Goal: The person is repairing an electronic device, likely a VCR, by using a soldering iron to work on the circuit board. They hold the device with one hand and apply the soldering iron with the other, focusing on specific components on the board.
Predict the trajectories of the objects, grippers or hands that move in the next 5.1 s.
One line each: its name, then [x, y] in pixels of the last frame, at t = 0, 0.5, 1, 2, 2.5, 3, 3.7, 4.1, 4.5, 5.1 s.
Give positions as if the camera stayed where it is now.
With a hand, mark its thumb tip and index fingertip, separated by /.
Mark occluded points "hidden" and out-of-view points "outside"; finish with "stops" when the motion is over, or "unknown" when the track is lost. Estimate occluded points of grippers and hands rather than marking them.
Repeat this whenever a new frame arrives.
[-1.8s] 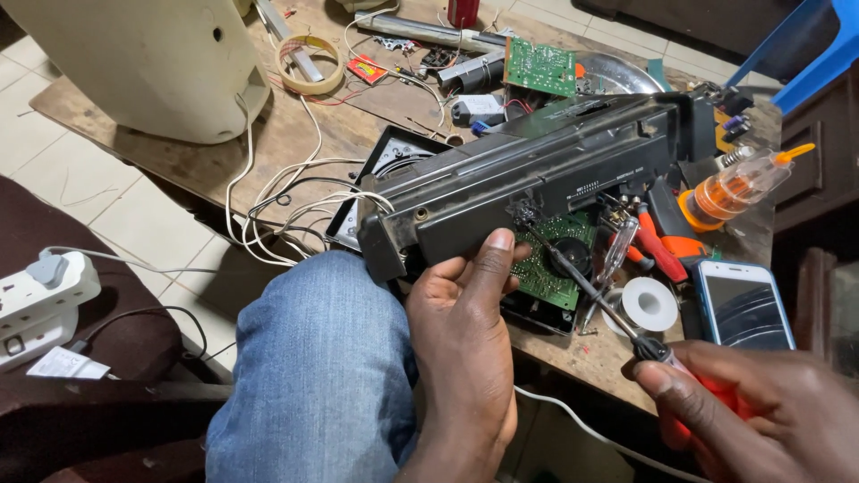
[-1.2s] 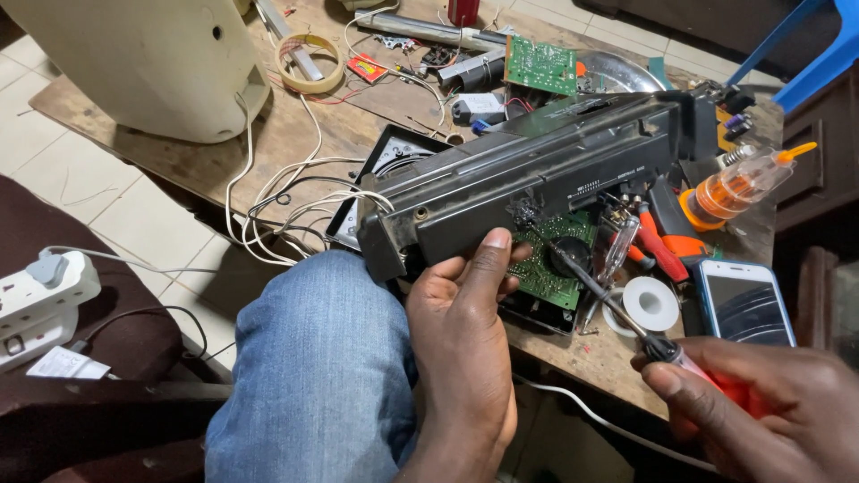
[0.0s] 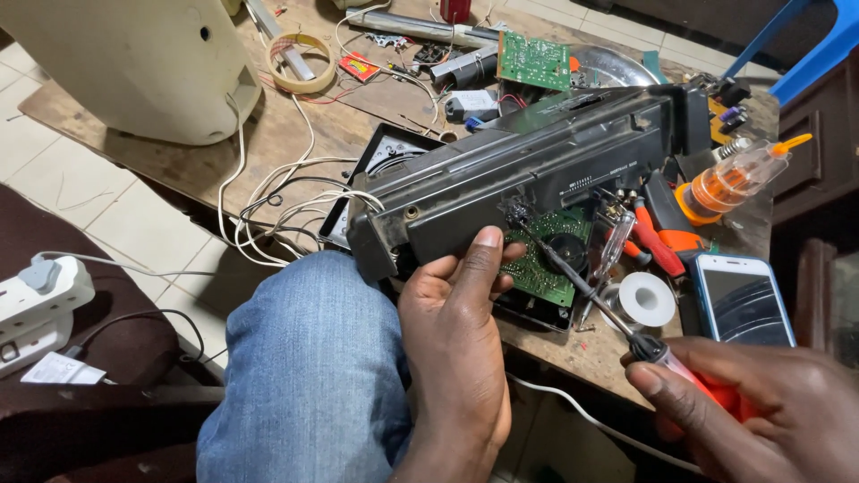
black plastic electronic device casing: [523, 172] [521, 172] [520, 173] [524, 171] [525, 173] [528, 176] [530, 171] [529, 171] [525, 175] [483, 170]
soldering iron with translucent handle: [644, 346] [652, 345] [648, 346] [672, 342] [666, 351] [653, 356] [632, 348] [642, 340] [673, 303] [616, 279]
left hand: [491, 232]/[508, 238] [489, 233]/[507, 236] [490, 232]/[506, 238] [506, 234]/[505, 231] [497, 231]/[491, 246] [499, 227]/[495, 240] [505, 232]/[501, 229] [509, 231]/[499, 214] [497, 234]/[488, 223] [609, 344]/[606, 305]
right hand: [636, 373]/[657, 429] [641, 372]/[654, 423] [637, 372]/[645, 411] [665, 366]/[649, 365] [658, 366]/[652, 358] [646, 374]/[639, 362] [622, 370]/[616, 350] [633, 361]/[629, 355] [663, 321]/[643, 327] [609, 313]/[607, 278]

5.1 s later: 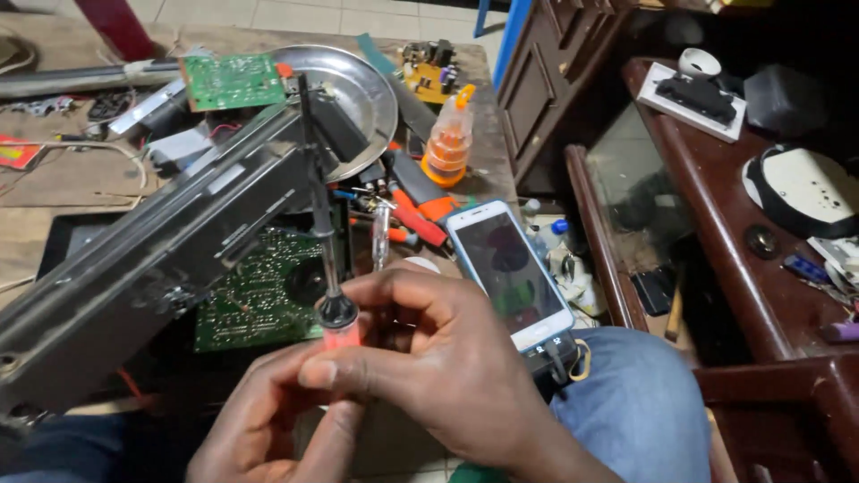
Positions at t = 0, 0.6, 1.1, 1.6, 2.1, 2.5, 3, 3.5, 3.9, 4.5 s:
black plastic electronic device casing: [154, 255] [154, 255] [154, 255] [154, 255] [209, 260] [229, 268] [216, 269] stops
soldering iron with translucent handle: [337, 311] [330, 314] [333, 316] [332, 312] [334, 328] [219, 463] [192, 475] outside outside outside
left hand: [359, 379]/[347, 337] [361, 384]/[343, 336] [359, 393]/[341, 344] [361, 376]/[342, 342] [74, 410]/[174, 359] [165, 425]/[247, 391] outside outside outside outside
right hand: [313, 369]/[335, 310] [331, 360]/[331, 310] [337, 359]/[344, 321] [342, 350]/[345, 327] [320, 363]/[322, 376] outside outside outside outside outside

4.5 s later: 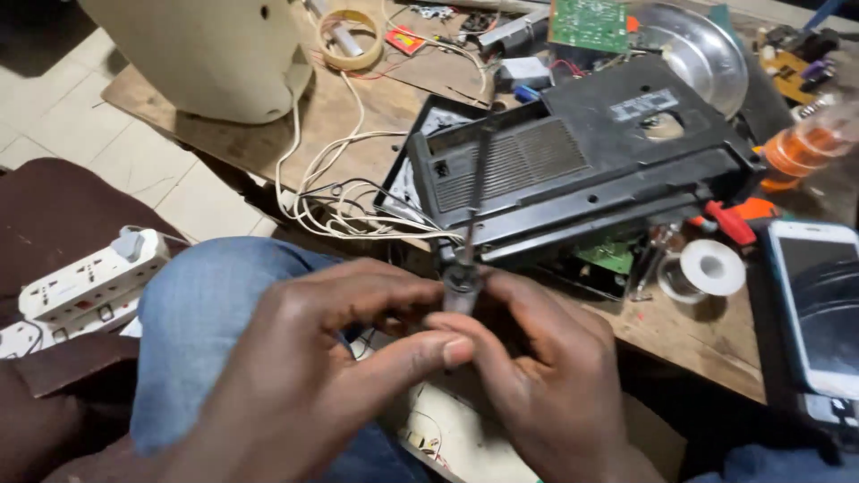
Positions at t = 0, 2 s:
soldering iron with translucent handle: [462, 278] [100, 119]
left hand: [465, 346]/[456, 300] [127, 143]/[123, 149]
right hand: [444, 319]/[456, 294] [490, 341]/[488, 318]

